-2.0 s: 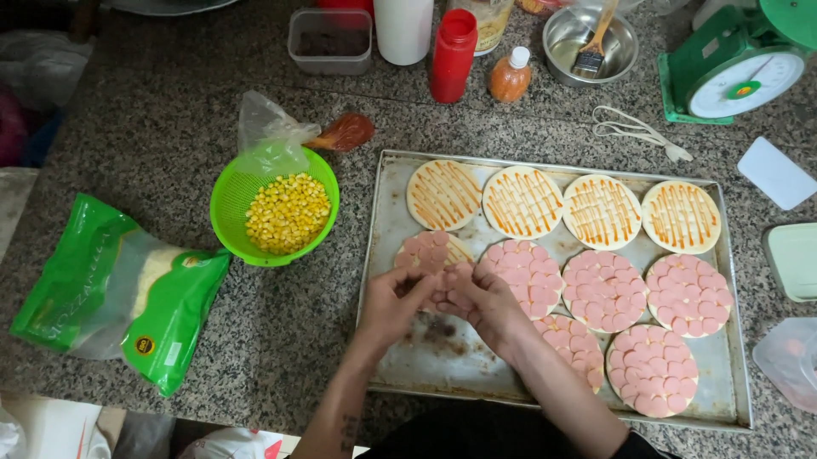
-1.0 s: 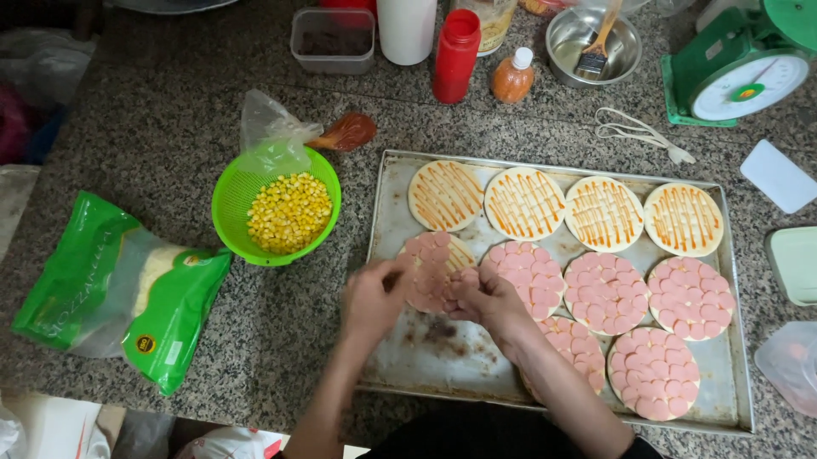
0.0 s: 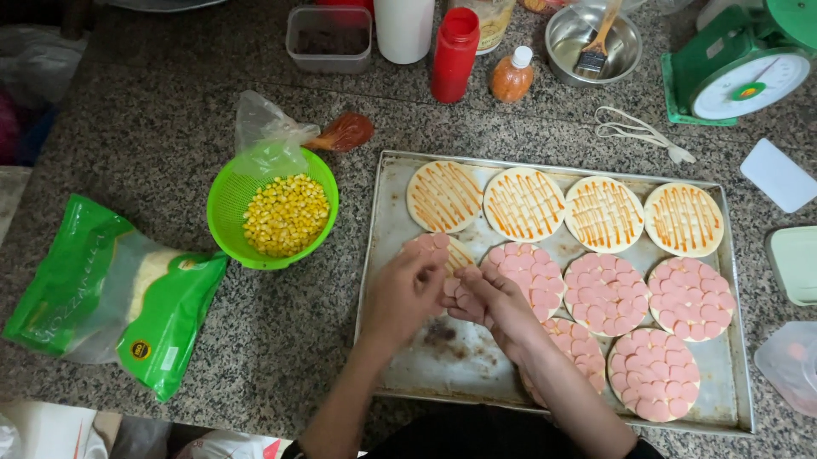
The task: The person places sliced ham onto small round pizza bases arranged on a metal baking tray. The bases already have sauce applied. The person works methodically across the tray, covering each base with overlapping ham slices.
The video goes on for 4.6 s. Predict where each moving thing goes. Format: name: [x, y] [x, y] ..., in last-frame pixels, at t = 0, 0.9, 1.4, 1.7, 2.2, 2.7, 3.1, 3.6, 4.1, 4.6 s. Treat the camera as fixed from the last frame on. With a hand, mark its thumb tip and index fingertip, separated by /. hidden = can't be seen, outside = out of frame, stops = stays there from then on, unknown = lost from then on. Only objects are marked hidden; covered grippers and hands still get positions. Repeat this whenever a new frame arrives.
handful of ham slices: [462, 295] [461, 289] [470, 289] [472, 291] [470, 291] [486, 294] [488, 292] [500, 283] stops
left hand: [445, 273]/[437, 271] [454, 300]/[448, 297] [419, 277]/[414, 277] [417, 273]/[405, 283] [465, 279]/[465, 275] [483, 281]/[477, 279] [482, 275]/[473, 277] [461, 244]/[450, 250] [459, 233]/[448, 244] [459, 246]/[459, 247]
right hand: [466, 273]/[455, 274] [465, 272]/[455, 270] [478, 278]/[463, 272] [469, 278]/[462, 280] [466, 276]/[463, 286] [483, 270]/[477, 289] [485, 268]/[480, 287] [505, 262]/[492, 274] [504, 264]/[489, 275] [507, 265]/[496, 278]

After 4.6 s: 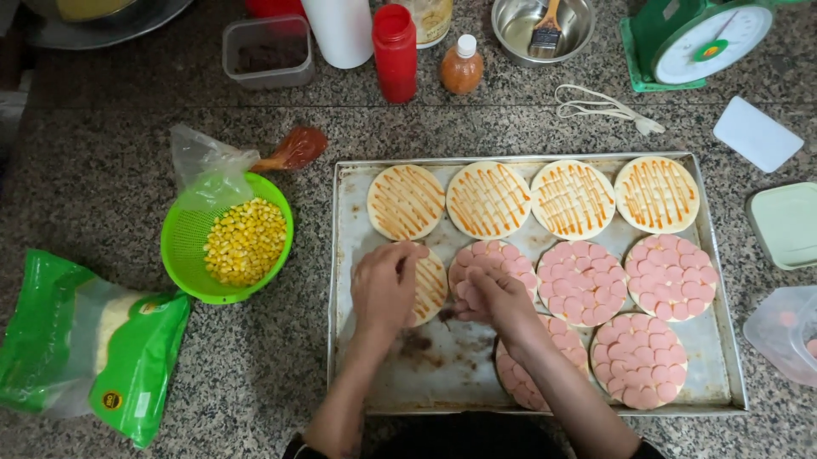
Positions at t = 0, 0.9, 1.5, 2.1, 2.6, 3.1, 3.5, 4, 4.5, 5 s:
handful of ham slices: [471, 289] [467, 290] [461, 305] [469, 302] [477, 295] [474, 296] [471, 311] [469, 319] [473, 318] [479, 308]
left hand: [419, 256]/[421, 256] [429, 259]/[424, 261] [451, 281]/[445, 290] [434, 275]/[430, 277] [443, 277]/[435, 286] [441, 275]/[430, 284] [441, 295]/[429, 297] [462, 299]/[454, 300] [442, 306]/[437, 304] [443, 297]/[434, 303]
right hand: [473, 269]/[465, 283] [466, 275]/[461, 287] [452, 292]/[449, 299] [464, 286]/[461, 293] [481, 278]/[476, 290] [474, 279]/[467, 285] [465, 293]/[457, 299] [460, 301]/[452, 301] [462, 305]/[457, 300] [480, 297]/[473, 286]

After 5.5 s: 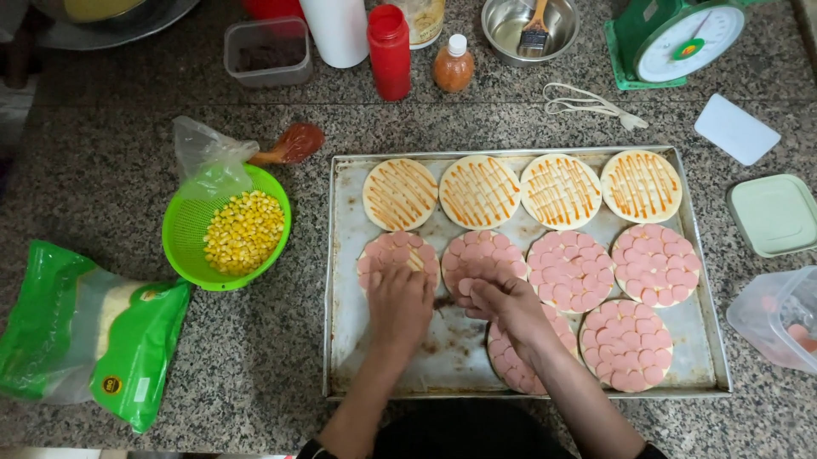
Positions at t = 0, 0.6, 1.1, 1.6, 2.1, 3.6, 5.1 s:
handful of ham slices: [470, 293] [467, 294] [458, 305] [470, 299] [454, 296] [450, 296] [448, 298]
left hand: [434, 279]/[425, 289] [434, 277]/[421, 285] [407, 285]/[402, 286] [420, 291]/[412, 300] [428, 286]/[418, 288] [439, 276]/[439, 269] [403, 277]/[397, 279]
right hand: [472, 282]/[467, 272] [470, 284]/[464, 273] [458, 286]/[450, 280] [467, 283]/[460, 278] [447, 291]/[442, 286] [438, 284]/[434, 282] [446, 293]/[437, 284]

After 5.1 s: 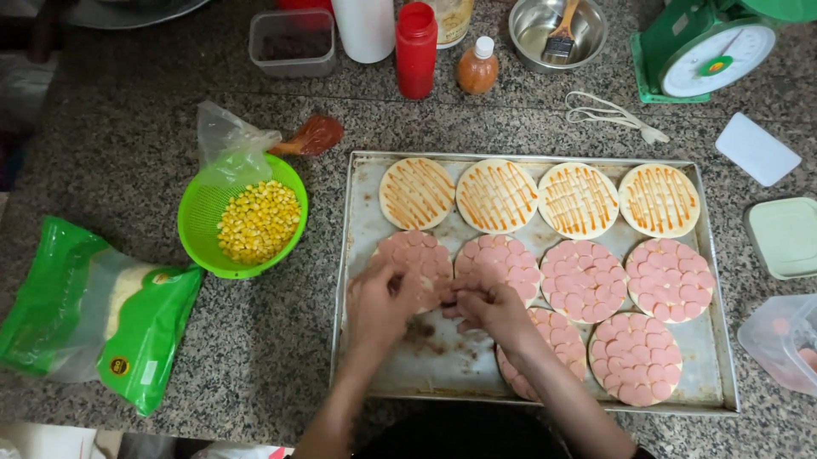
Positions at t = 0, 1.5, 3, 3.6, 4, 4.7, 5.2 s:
metal baking tray: [530, 277] [530, 277] [530, 277] [530, 277] [530, 277] [529, 350] [518, 363]
handful of ham slices: [460, 301] [530, 338] hidden hidden hidden hidden hidden
clear plastic tub with ham slices: [785, 343] [785, 343] outside stops
left hand: [418, 277]/[410, 279] [415, 316]/[413, 306] [597, 416]/[584, 398] [482, 404]/[460, 393] [472, 398]/[434, 383] [401, 425]/[373, 396] outside
right hand: [458, 296]/[449, 286] [536, 313]/[520, 315] outside [704, 338]/[695, 333] [684, 354]/[699, 367] outside [649, 374]/[639, 371]

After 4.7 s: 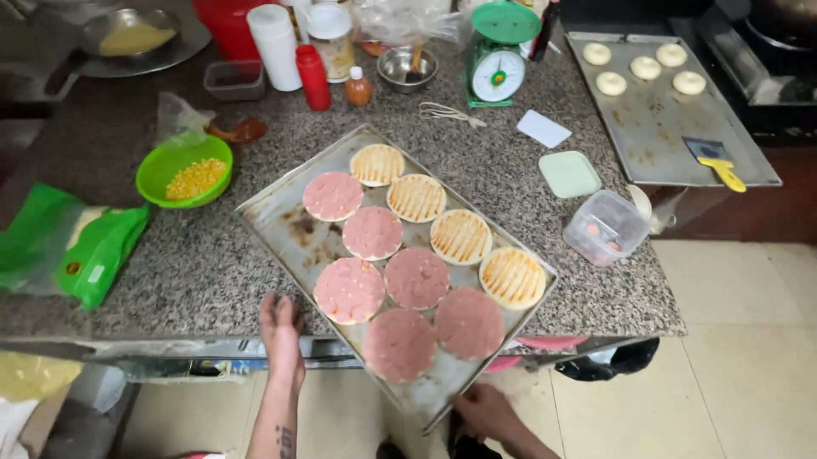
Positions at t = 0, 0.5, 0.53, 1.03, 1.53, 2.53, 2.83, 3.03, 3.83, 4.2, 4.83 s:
metal baking tray: [389, 255] [379, 260] [379, 260] [380, 258] [355, 273] [397, 225] [410, 220] [410, 206] stops
left hand: [287, 304]/[271, 296] outside outside/[319, 455] [383, 426]/[397, 406] [204, 406]/[239, 403] [276, 177]/[286, 196] [277, 172]/[285, 183] [274, 186]/[272, 186] [307, 206]/[308, 211] [311, 213]/[312, 209] [301, 214]/[297, 213]
right hand: [455, 397]/[456, 406] [464, 252]/[466, 260] [469, 237]/[470, 246] [452, 215]/[467, 217] [463, 280]/[463, 288] [402, 303]/[405, 317] [396, 291]/[393, 306] [394, 240]/[397, 271] [328, 206]/[310, 212] [334, 213]/[315, 221] [309, 207]/[306, 216]

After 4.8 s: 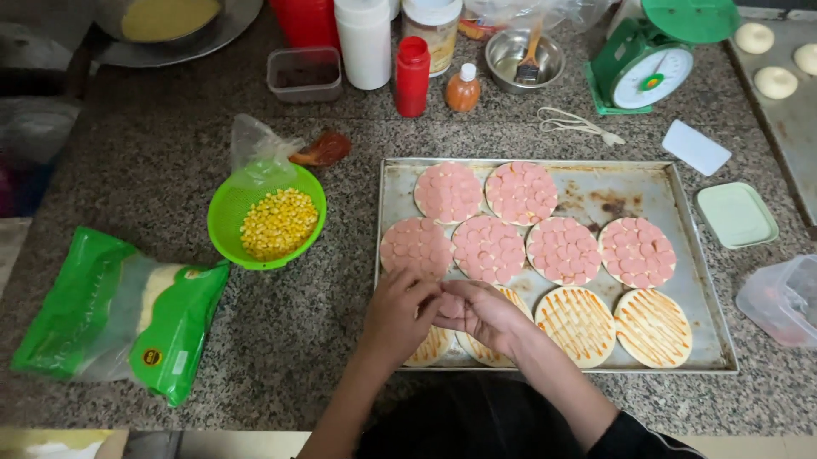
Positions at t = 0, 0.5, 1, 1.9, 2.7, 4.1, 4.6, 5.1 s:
handful of ham slices: [452, 309] [464, 298] [461, 300] [440, 318] [453, 312] [454, 325] [445, 328] [450, 332]
left hand: [443, 300]/[437, 297] [396, 293]/[391, 299] [414, 287]/[404, 302] [413, 295]/[409, 298] [416, 304]/[405, 317] [417, 320]/[406, 330] [404, 324]/[398, 331] [415, 336]/[404, 349]
right hand: [442, 281]/[434, 288] [459, 281]/[453, 280] [458, 292]/[453, 292] [439, 308]/[434, 304] [450, 305]/[445, 303] [455, 319]/[445, 315] [452, 326]/[439, 312] [454, 326]/[447, 320]

